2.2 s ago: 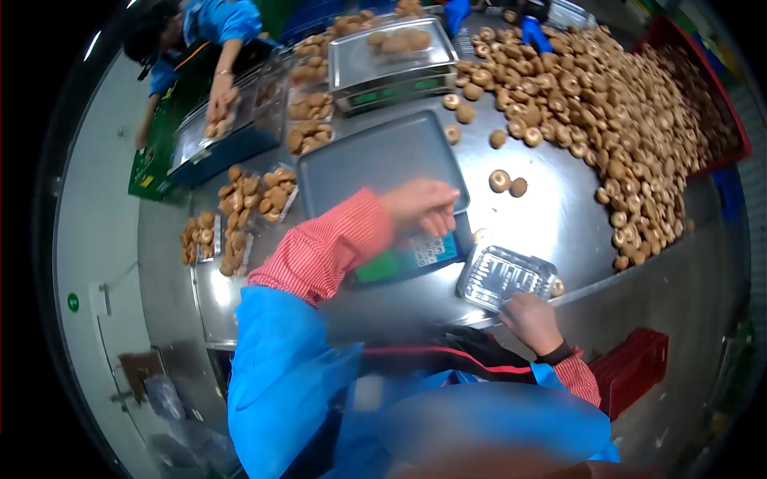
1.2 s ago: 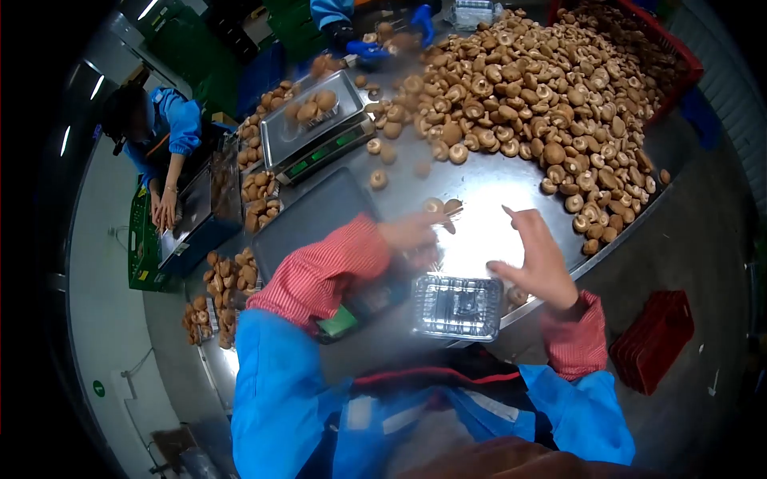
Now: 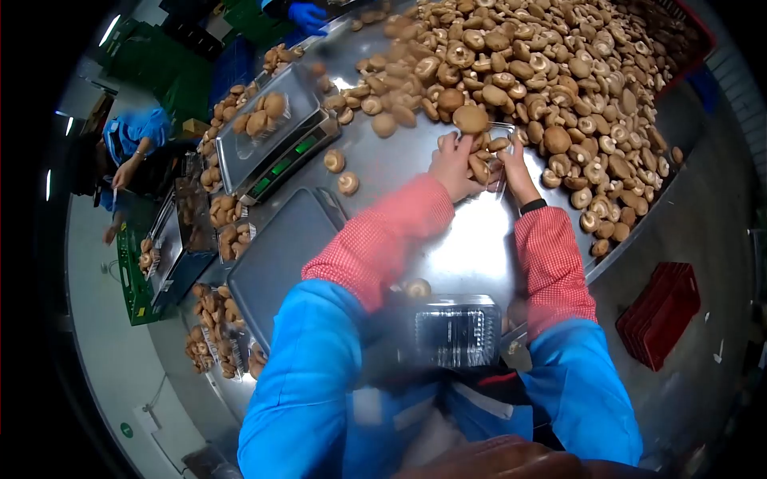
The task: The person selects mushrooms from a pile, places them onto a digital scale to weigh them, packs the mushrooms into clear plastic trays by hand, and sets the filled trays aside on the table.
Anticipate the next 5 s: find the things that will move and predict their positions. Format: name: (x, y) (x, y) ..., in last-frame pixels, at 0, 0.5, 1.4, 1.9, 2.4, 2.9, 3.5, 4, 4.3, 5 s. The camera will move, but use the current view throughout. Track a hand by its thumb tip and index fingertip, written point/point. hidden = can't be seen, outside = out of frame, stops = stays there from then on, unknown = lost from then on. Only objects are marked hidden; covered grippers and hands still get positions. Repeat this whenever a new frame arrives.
clear plastic tray: (489, 157) (490, 207) (304, 284) (286, 295) (286, 295) (286, 295) (286, 295) (281, 298) (288, 291) (280, 296)
handful of shiitake mushrooms: (482, 156) (492, 197) (302, 273) (287, 288) (287, 288) (292, 283) (284, 292) (283, 292) (289, 286) (279, 294)
brown shiitake mushroom: (438, 217) (438, 217) (438, 217) (432, 223) (373, 252) (309, 284) (309, 284) hidden hidden hidden
brown shiitake mushroom: (415, 218) (415, 218) (415, 218) (415, 218) (415, 218) (415, 218) (408, 218) (345, 260) (298, 292) (294, 293)
left hand: (482, 190)/(475, 132) (471, 234)/(471, 195) (270, 286)/(274, 271) (246, 316)/(248, 305) (250, 315)/(252, 304) (312, 313)/(279, 276) (245, 310)/(222, 293) (299, 314)/(248, 274) (309, 306)/(273, 267) (285, 307)/(243, 283)
right hand: (499, 155)/(505, 136) (525, 196)/(513, 188) (476, 250)/(478, 234) (426, 229)/(439, 215) (294, 329)/(270, 319) (320, 309)/(316, 303) (408, 228)/(407, 203) (317, 291)/(291, 280) (315, 295)/(312, 282) (351, 306)/(334, 284)

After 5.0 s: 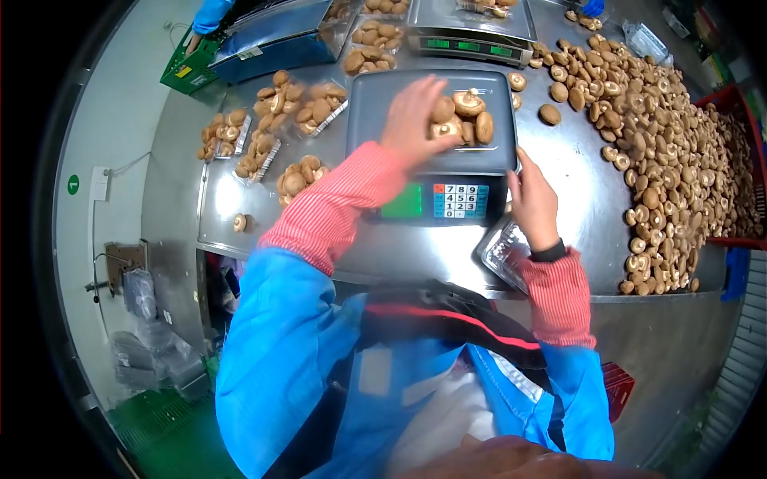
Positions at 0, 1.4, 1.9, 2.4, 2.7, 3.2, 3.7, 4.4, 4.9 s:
clear plastic tray: (458, 120) (304, 22) (301, 13) (301, 13) (301, 13) (301, 13) (301, 13) hidden hidden
clear plastic tray: hidden (519, 246) (528, 249) (576, 219) (611, 216) (613, 165) (607, 181) (606, 203) (488, 137)
handful of shiitake mushrooms: (453, 119) (301, 22) (300, 13) (300, 13) (300, 13) (300, 13) (300, 13) hidden hidden
handful of shiitake mushrooms: hidden hidden hidden hidden (572, 89) (586, 99) (620, 177) (613, 193) (490, 131)
brown shiitake mushroom: hidden hidden hidden hidden hidden hidden hidden (633, 172) (518, 114)
left hand: (456, 131)/(443, 82) (309, 41)/(296, 50) (441, 56)/(462, 81) (587, 211)/(595, 206) (575, 97)/(555, 64) (580, 114)/(577, 82) (603, 192)/(628, 153) (576, 185)/(583, 171) (444, 119)/(461, 107)
right hand: (512, 175)/(518, 148) (518, 279)/(521, 274) (552, 239)/(557, 243) (598, 236)/(592, 216) (629, 218)/(637, 219) (631, 158)/(640, 167) (622, 179)/(629, 178) (630, 215)/(634, 211) (557, 197)/(557, 184)

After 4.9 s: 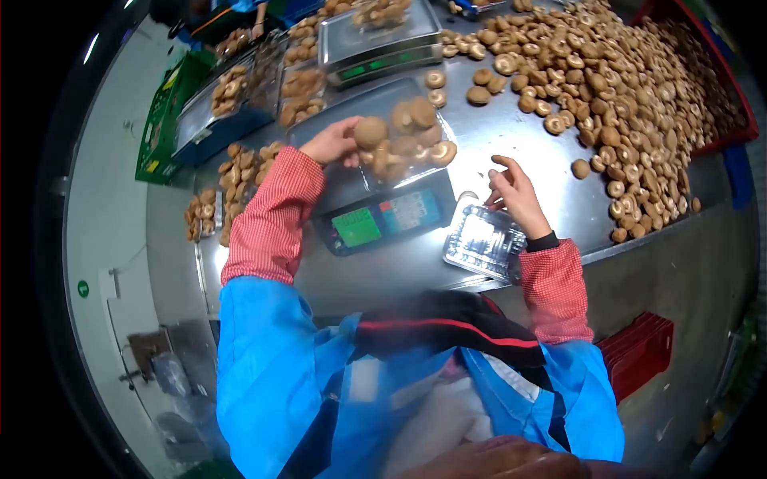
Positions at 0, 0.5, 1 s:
clear plastic tray: (405, 144) (371, 152) (377, 155)
handful of shiitake mushrooms: (404, 138) (367, 150) (384, 154)
brown shiitake mushroom: (422, 111) (382, 121) (410, 118)
left hand: (361, 143)/(375, 126) (341, 153)/(316, 114) (386, 177)/(377, 132)
right hand: (490, 174)/(492, 161) (427, 158)/(435, 134) (411, 139)/(416, 122)

